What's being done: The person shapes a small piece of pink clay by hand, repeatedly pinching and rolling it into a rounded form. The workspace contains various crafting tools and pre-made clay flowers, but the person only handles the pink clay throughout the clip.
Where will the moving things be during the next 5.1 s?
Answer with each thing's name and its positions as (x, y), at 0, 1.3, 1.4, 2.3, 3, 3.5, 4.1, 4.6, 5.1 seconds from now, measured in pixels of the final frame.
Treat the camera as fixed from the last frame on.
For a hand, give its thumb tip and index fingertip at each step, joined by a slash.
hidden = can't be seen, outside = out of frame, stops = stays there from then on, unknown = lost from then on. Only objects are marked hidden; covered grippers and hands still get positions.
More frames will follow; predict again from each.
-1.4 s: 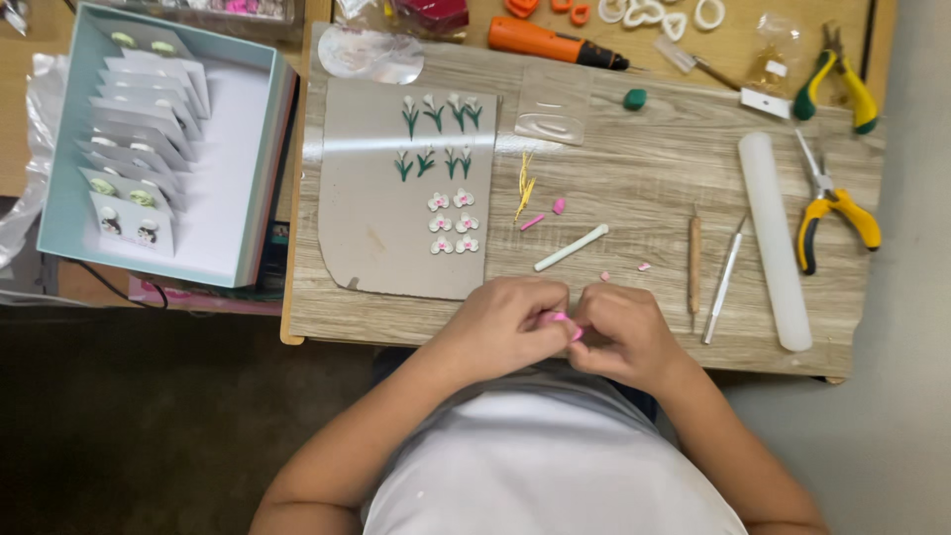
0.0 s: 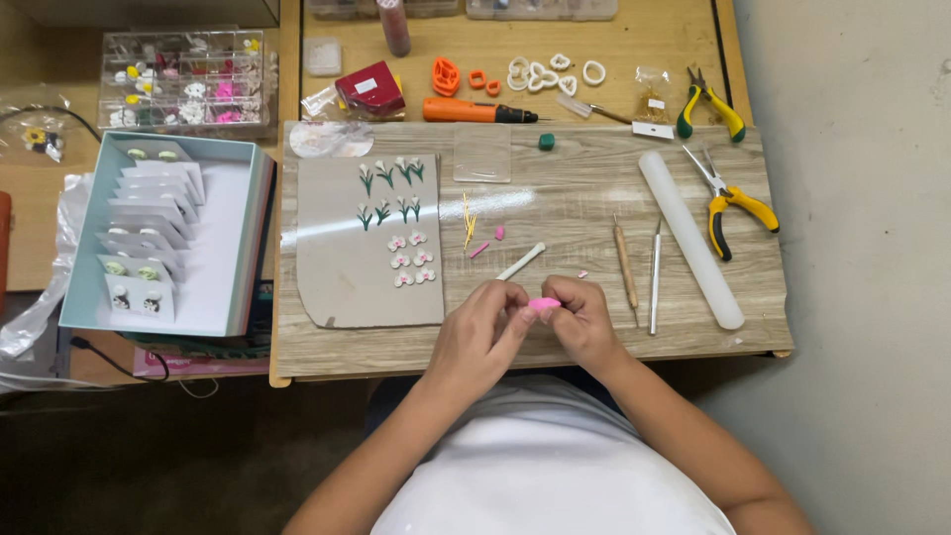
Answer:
bright pink clay lump: (544, 305) (529, 320) (534, 317) (525, 319) (530, 330) (534, 327) (545, 349) (540, 342) (528, 333)
left hand: (531, 309)/(524, 302) (531, 331)/(523, 283) (532, 329)/(533, 307) (518, 318)/(518, 339) (535, 340)/(531, 326) (534, 338)/(531, 338) (542, 354)/(539, 353) (535, 342)/(532, 340) (535, 339)/(522, 335)
right hand: (539, 306)/(556, 318) (528, 331)/(522, 295) (529, 332)/(527, 295) (523, 328)/(521, 306) (522, 352)/(525, 307) (528, 340)/(536, 319) (535, 353)/(560, 358) (526, 338)/(559, 353) (520, 356)/(537, 333)

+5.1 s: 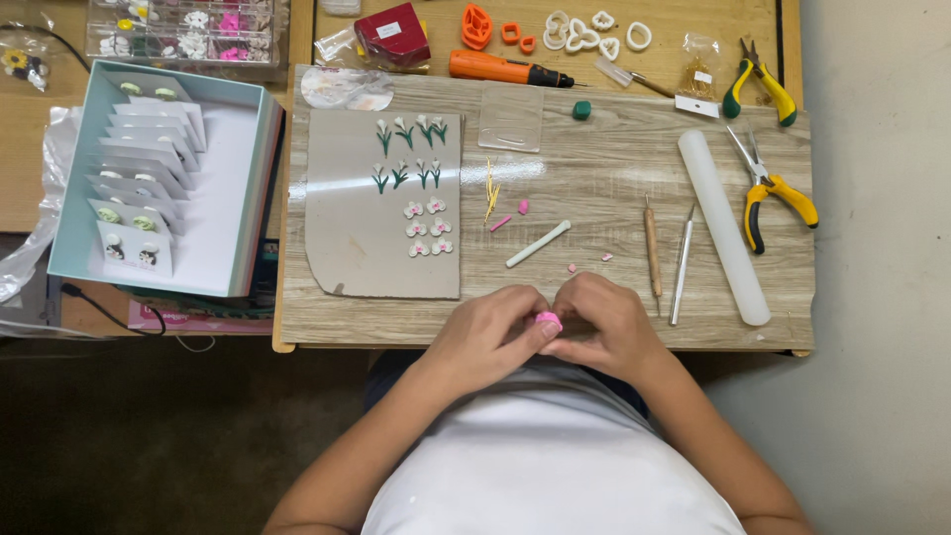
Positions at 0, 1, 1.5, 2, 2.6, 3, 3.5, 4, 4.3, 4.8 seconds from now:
bright pink clay lump: (548, 320) (551, 336) (556, 344) (551, 329) (558, 334) (562, 326) (544, 330) (548, 339) (565, 336) (549, 329)
left hand: (556, 327)/(541, 321) (563, 347)/(548, 344) (562, 345)/(536, 351) (555, 331)/(540, 337) (554, 327)/(542, 344) (558, 316)/(542, 338) (559, 335)/(517, 340) (556, 319)/(531, 341) (559, 318)/(544, 343) (556, 335)/(535, 340)
right hand: (539, 344)/(557, 319) (542, 342)/(575, 349) (547, 345)/(577, 357) (544, 350)/(559, 333) (544, 339)/(572, 349) (553, 329)/(576, 339) (538, 353)/(552, 338) (537, 347)/(550, 337) (554, 348)/(579, 355) (549, 344)/(570, 355)

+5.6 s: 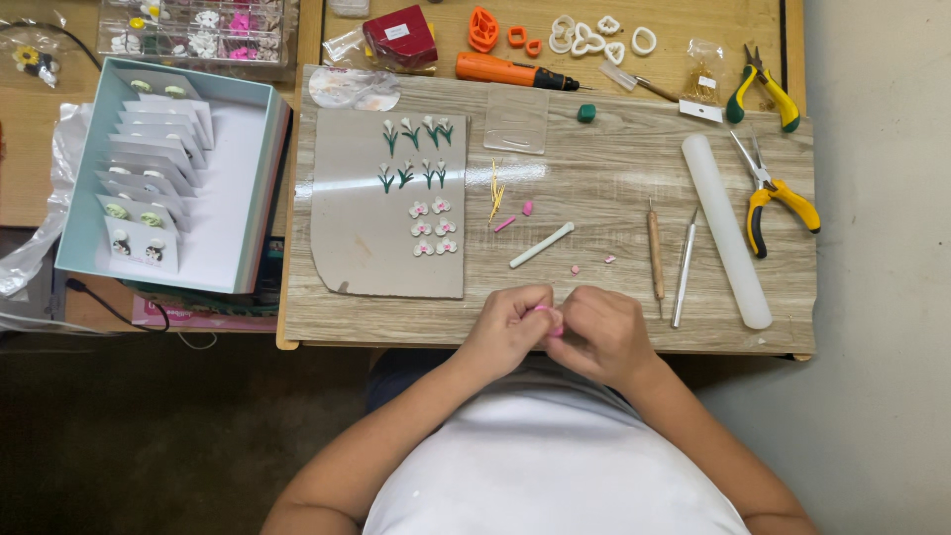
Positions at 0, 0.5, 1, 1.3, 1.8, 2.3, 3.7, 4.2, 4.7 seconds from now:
bright pink clay lump: (551, 320) (577, 332) (565, 333) (560, 332) (573, 335) (574, 325) (545, 333) (547, 321) (559, 338)
left hand: (556, 314)/(538, 331) (565, 316)/(553, 345) (562, 321)/(523, 348) (557, 316)/(524, 344) (567, 321)/(531, 348) (570, 333)/(558, 328) (551, 324)/(533, 348) (549, 315)/(530, 339) (565, 353)/(545, 343)
right hand: (535, 336)/(562, 334) (560, 332)/(594, 352) (552, 345)/(572, 354) (546, 348)/(569, 354) (566, 348)/(582, 349) (579, 330)/(583, 361) (544, 356)/(560, 359) (548, 334)/(567, 355) (571, 341)/(576, 369)

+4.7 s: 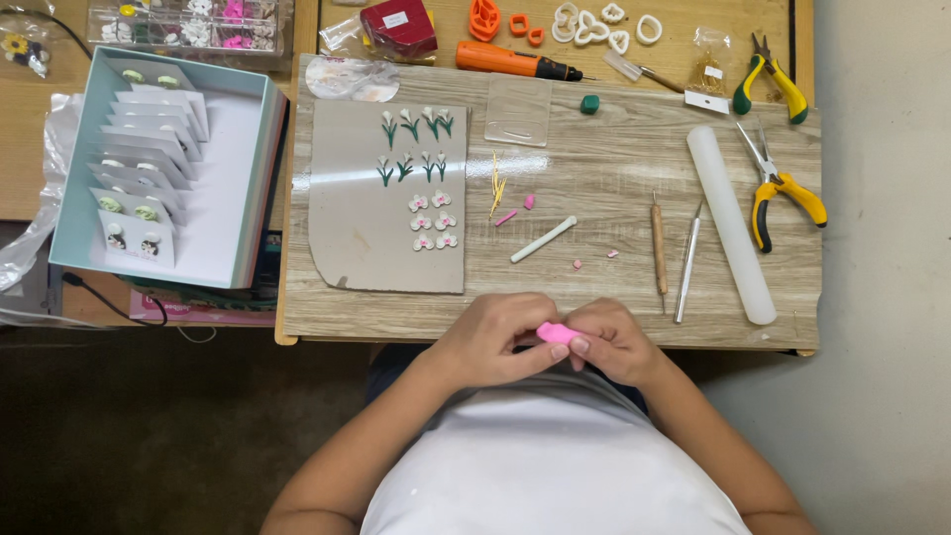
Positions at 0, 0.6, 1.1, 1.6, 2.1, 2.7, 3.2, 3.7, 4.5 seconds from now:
bright pink clay lump: (560, 334) (533, 323) (578, 332) (567, 328) (569, 329) (584, 321) (561, 330) (566, 341) (570, 334)
left hand: (567, 349)/(546, 339) (559, 329)/(522, 341) (583, 337)/(559, 342) (571, 339)/(559, 334) (558, 320)/(547, 333) (574, 336)/(569, 301) (566, 345)/(553, 340) (561, 333)/(548, 341) (568, 311)/(543, 339)
right hand: (573, 337)/(577, 365) (549, 344)/(552, 340) (574, 337)/(588, 343) (572, 325)/(581, 348) (557, 334)/(560, 334) (581, 318)/(589, 339) (569, 326)/(566, 353) (598, 344)/(576, 366) (566, 340)/(574, 341)

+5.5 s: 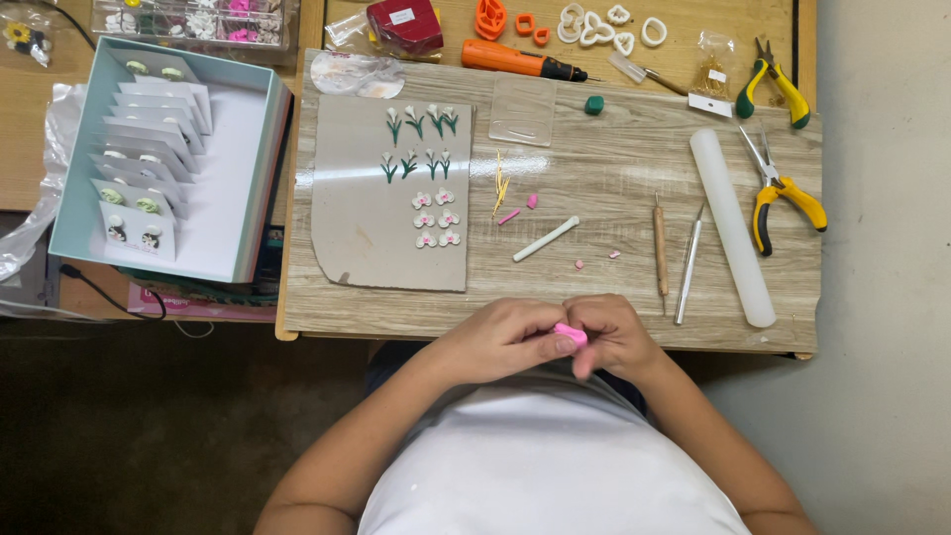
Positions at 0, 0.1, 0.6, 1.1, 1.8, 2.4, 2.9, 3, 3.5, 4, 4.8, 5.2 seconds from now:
bright pink clay lump: (571, 334) (565, 330) (571, 323) (573, 316) (571, 303) (574, 307) (578, 320) (574, 324) (566, 316) (579, 318) (571, 305) (573, 296)
left hand: (576, 347)/(553, 351) (569, 334)/(552, 348) (585, 343)/(560, 357) (577, 304)/(543, 351) (569, 292)/(547, 333) (542, 283)/(545, 337) (572, 311)/(551, 336) (565, 299)/(545, 344) (566, 319)/(544, 342) (582, 321)/(544, 339) (566, 290)/(551, 345) (559, 280)/(552, 329)
right hand: (575, 370)/(586, 348) (563, 366)/(580, 349) (571, 332)/(581, 353) (576, 309)/(583, 345) (576, 300)/(586, 335) (607, 310)/(579, 343) (583, 327)/(578, 336) (576, 335)/(570, 345) (562, 328)/(586, 339) (576, 327)/(582, 342) (574, 291)/(584, 330) (573, 293)/(581, 330)

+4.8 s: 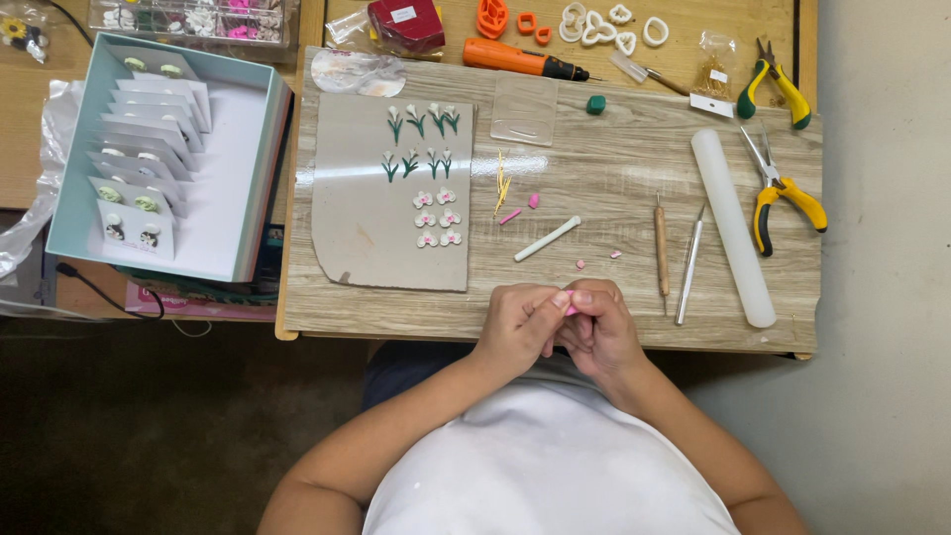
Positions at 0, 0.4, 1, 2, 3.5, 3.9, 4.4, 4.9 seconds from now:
bright pink clay lump: (572, 305) (573, 295) (589, 319) (583, 321) (561, 325) (586, 324) (581, 317) (567, 327)
left hand: (567, 290)/(551, 345) (560, 279)/(553, 328) (566, 311)/(563, 349) (575, 338)/(552, 327) (557, 307)/(554, 323) (569, 309)/(564, 342) (571, 305)/(556, 328) (567, 303)/(557, 332)
right hand: (575, 290)/(585, 329) (574, 293)/(581, 329) (563, 324)/(580, 327) (576, 323)/(576, 335) (567, 340)/(564, 350) (591, 331)/(593, 359) (593, 322)/(577, 356) (583, 336)/(560, 355)

